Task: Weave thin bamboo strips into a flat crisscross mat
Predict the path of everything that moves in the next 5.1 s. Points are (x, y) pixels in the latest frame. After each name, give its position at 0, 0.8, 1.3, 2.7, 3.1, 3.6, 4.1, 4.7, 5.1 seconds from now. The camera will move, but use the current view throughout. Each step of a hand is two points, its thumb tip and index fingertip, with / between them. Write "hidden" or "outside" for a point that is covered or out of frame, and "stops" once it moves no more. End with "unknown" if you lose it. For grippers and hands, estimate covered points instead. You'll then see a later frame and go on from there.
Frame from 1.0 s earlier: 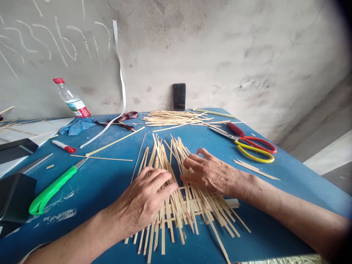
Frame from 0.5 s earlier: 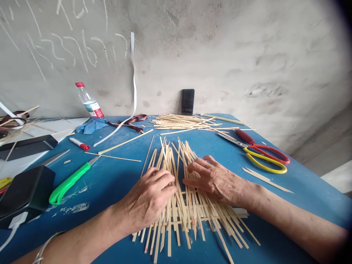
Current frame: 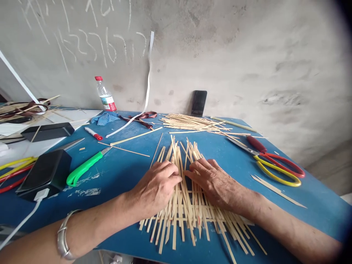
left hand: (172, 180)/(179, 185) (174, 185)/(182, 191) (173, 189)/(182, 196) (172, 189)/(177, 192) (171, 187)/(176, 188) (170, 188)/(181, 190) (172, 190)/(184, 189) (173, 189)/(180, 189) (159, 171)/(168, 172)
right hand: (199, 181)/(186, 177) (194, 190)/(185, 188) (192, 190)/(186, 190) (197, 185)/(187, 184) (200, 182)/(185, 176) (199, 184)/(185, 180) (197, 184)/(188, 184) (197, 184)/(185, 183) (202, 190)/(186, 189)

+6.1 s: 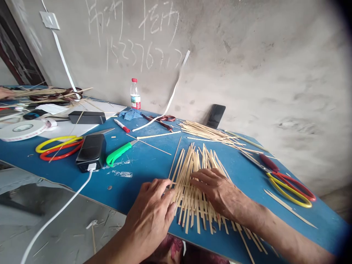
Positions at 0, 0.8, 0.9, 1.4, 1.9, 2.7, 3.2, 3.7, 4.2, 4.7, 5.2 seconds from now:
thin narrow bamboo strip: (175, 158) (175, 158) (175, 158) (175, 158) (175, 158) (175, 158) (174, 157) (172, 157) (152, 161) (147, 164) (147, 164)
left hand: (173, 200)/(179, 195) (173, 199)/(179, 194) (172, 198)/(178, 190) (158, 201)/(167, 196) (169, 205)/(172, 210) (159, 181)/(165, 184) (168, 169)/(168, 171) (164, 167)/(164, 173) (139, 171)/(146, 164) (166, 196)/(171, 202) (168, 198)/(173, 200)
right hand: (209, 189)/(191, 185) (200, 196)/(187, 191) (202, 197)/(187, 190) (190, 223)/(173, 199) (184, 210)/(169, 196) (178, 179)/(179, 186) (175, 181)/(176, 185) (178, 182)/(178, 187) (180, 182)/(178, 187) (176, 192)/(174, 196) (183, 201)/(177, 202)

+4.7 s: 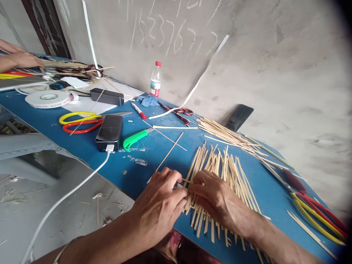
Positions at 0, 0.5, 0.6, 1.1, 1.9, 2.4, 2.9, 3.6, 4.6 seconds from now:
left hand: (183, 195)/(185, 201) (184, 197)/(188, 200) (184, 197)/(188, 201) (184, 195)/(185, 201) (192, 146)/(191, 154) (201, 210)/(205, 181) (196, 222)/(197, 199) (196, 222)/(200, 201) (194, 214)/(198, 201)
right hand: (193, 193)/(189, 196) (200, 204)/(192, 203) (201, 207)/(193, 205) (205, 194)/(197, 196) (205, 164)/(201, 166) (201, 149)/(199, 140) (198, 152)/(197, 140) (200, 141)/(198, 139) (205, 140)/(202, 139)

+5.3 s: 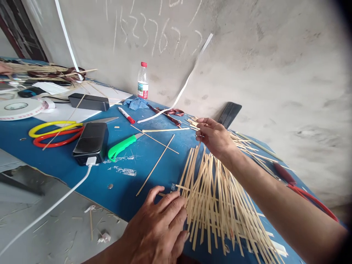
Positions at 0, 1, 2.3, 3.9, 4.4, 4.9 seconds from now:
partly woven bamboo strip mat: (213, 202) (230, 208) (224, 200) (222, 199) stops
left hand: (189, 226)/(192, 212) (194, 222)/(198, 205) (236, 250)/(239, 222) (239, 246)/(232, 216) (236, 245)/(233, 219) (237, 244)/(235, 221)
right hand: (197, 126)/(197, 122) (290, 233)/(270, 221) (260, 230)/(250, 222) unknown

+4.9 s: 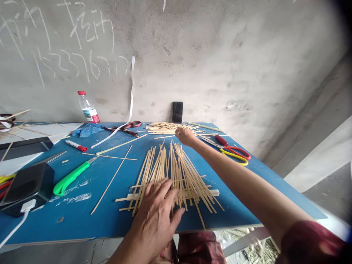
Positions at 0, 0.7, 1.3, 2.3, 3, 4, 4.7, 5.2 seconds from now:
partly woven bamboo strip mat: (168, 180) (168, 180) (169, 179) (170, 180) (168, 182) (166, 183) (162, 183) (161, 185)
left hand: (182, 205)/(181, 190) (181, 206)/(179, 194) (181, 205)/(180, 192) (169, 213)/(165, 181) (144, 201)/(145, 185) (128, 193)/(133, 190) (127, 200)/(133, 194) (126, 199)/(132, 194)
right hand: (174, 139)/(177, 136) (193, 191)/(190, 189) (191, 193)/(188, 192) (188, 189)/(188, 190) (178, 194)/(172, 192) (147, 198)/(142, 198) (140, 201)/(140, 202) (142, 178)/(132, 185)

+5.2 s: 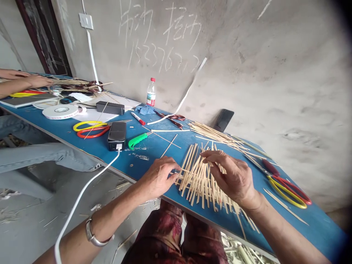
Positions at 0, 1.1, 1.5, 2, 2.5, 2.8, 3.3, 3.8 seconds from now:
left hand: (177, 174)/(182, 172) (180, 181)/(185, 176) (185, 184)/(185, 182) (182, 180)/(185, 181) (183, 183)/(184, 186) (186, 189)/(189, 181) (199, 180)/(194, 174) (211, 188)/(209, 182)
right hand: (212, 163)/(206, 164) (197, 183)/(192, 186) (200, 186)/(190, 182) (199, 182)/(190, 180) (203, 182)/(188, 177) (248, 188)/(235, 180) (256, 206)/(245, 197) (227, 197)/(220, 189)

